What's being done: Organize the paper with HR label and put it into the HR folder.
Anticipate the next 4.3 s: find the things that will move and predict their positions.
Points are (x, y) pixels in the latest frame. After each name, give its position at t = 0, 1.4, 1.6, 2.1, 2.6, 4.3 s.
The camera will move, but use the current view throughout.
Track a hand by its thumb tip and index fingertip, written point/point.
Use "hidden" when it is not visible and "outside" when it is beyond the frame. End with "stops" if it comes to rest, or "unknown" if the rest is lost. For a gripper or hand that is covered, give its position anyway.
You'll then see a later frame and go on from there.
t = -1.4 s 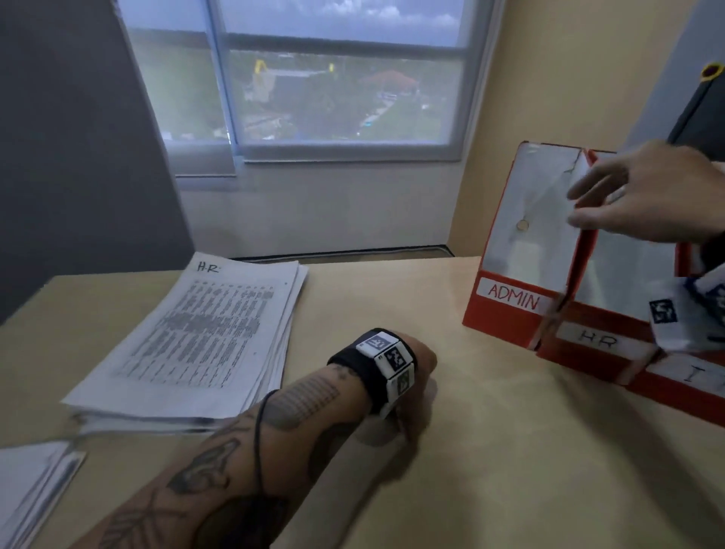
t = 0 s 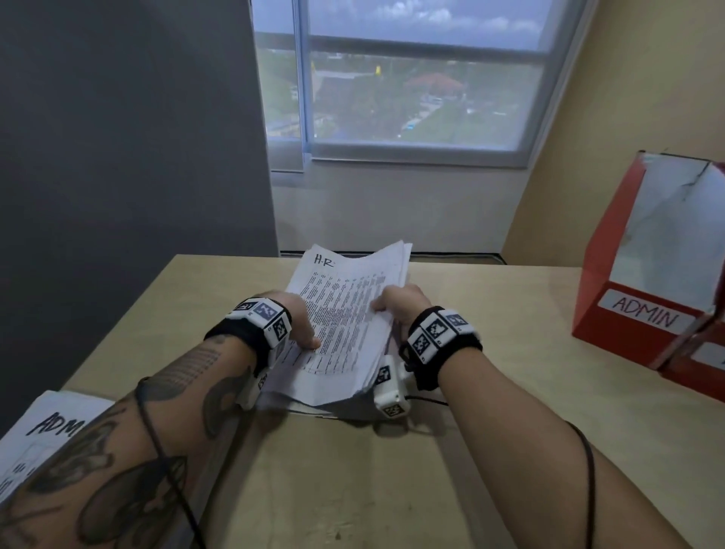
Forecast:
paper stack labeled HR: (338, 328) (634, 281) (619, 281) (674, 289) (631, 283) outside
left hand: (322, 342)/(291, 327) (567, 267)/(536, 254) (559, 278)/(530, 271) (581, 114)/(569, 144) (559, 290)/(520, 276) (531, 425)/(484, 401)
right hand: (373, 310)/(377, 304) (673, 273)/(682, 245) (640, 298)/(640, 275) outside (672, 251)/(711, 208) outside

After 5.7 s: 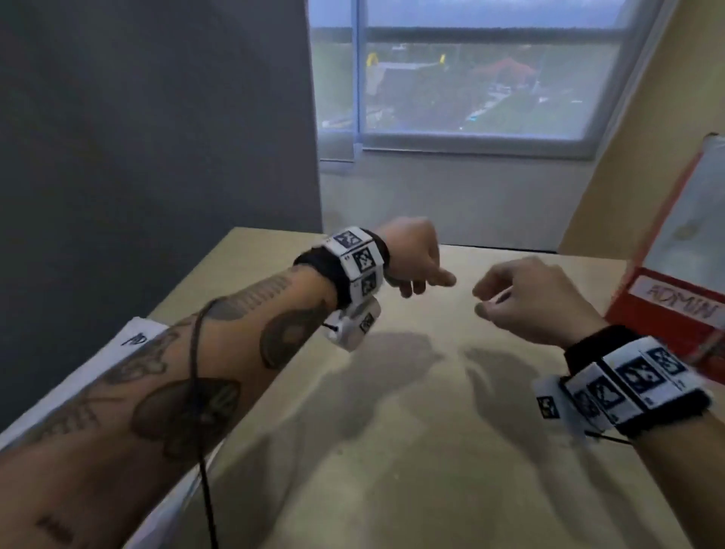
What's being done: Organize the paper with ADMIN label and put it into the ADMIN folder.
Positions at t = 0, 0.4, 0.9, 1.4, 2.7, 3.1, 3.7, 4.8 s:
paper stack labeled ADMIN: (96, 379) (47, 507) (22, 526) (79, 292) (513, 213) (500, 188) (507, 253) (501, 236)
left hand: (453, 281)/(424, 287) (116, 323)/(60, 339) (40, 455)/(5, 462) (24, 282)/(46, 246) (399, 305)/(400, 303) (405, 285)/(408, 283) (444, 228)/(444, 192) (455, 78)/(421, 135)
right hand: (474, 307)/(473, 301) (221, 419)/(238, 347) (197, 415)/(196, 358) (228, 272)/(233, 255) (564, 234)/(575, 212) (509, 282)/(514, 270) (558, 231)/(549, 234) (573, 135)/(677, 27)

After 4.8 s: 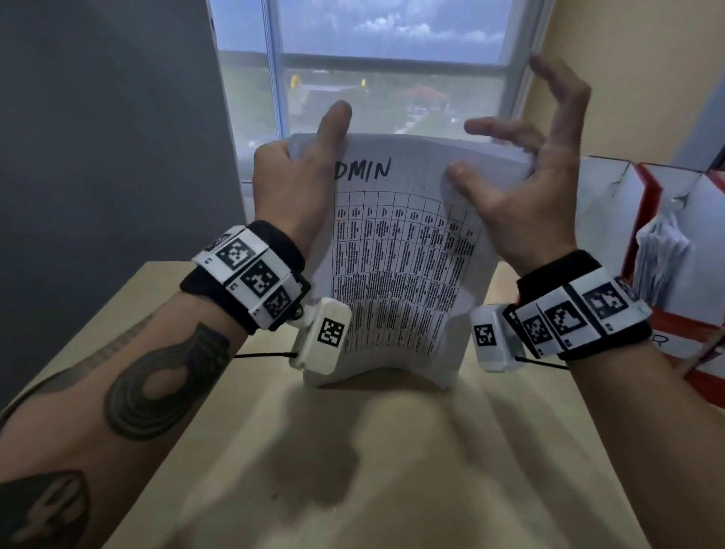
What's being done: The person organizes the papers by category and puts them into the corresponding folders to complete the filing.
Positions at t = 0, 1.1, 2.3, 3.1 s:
paper stack labeled ADMIN: (399, 260) (406, 255) (692, 151) (595, 242)
left hand: (348, 115)/(321, 169) (386, 266)/(350, 285) (348, 359)/(359, 301) (334, 345)/(363, 298)
right hand: (454, 165)/(516, 80) (421, 282)/(450, 291) (712, 128)/(707, 91) (606, 187)/(615, 183)

